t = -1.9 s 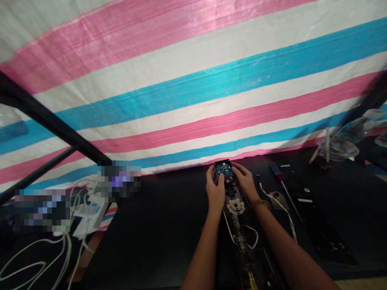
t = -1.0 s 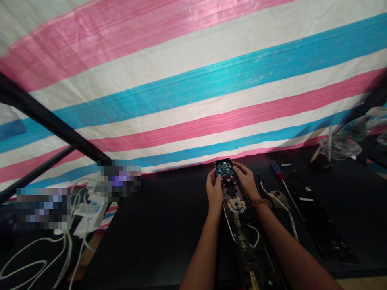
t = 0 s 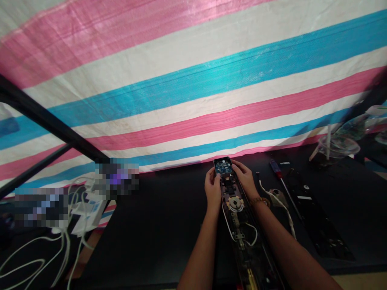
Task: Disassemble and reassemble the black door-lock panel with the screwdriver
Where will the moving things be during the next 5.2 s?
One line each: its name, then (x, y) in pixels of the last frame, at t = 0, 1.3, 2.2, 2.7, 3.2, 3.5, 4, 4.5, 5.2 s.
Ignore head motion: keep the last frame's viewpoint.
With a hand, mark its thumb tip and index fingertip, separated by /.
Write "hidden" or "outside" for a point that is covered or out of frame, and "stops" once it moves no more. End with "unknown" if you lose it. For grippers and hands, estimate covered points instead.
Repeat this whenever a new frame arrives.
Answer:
left hand: (219, 175)/(217, 168) (220, 176)/(216, 168) (219, 175)/(216, 169) (217, 175)/(216, 171) (217, 176)/(218, 174) stops

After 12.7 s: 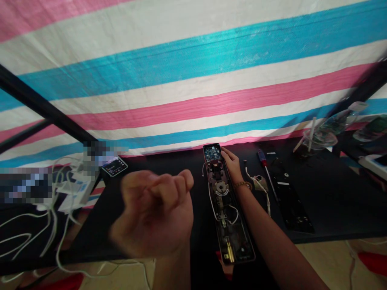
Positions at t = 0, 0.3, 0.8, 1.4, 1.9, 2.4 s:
left hand: (133, 193)/(149, 187) (208, 160)/(204, 153) (211, 164)/(203, 154) (207, 164)/(207, 159) stops

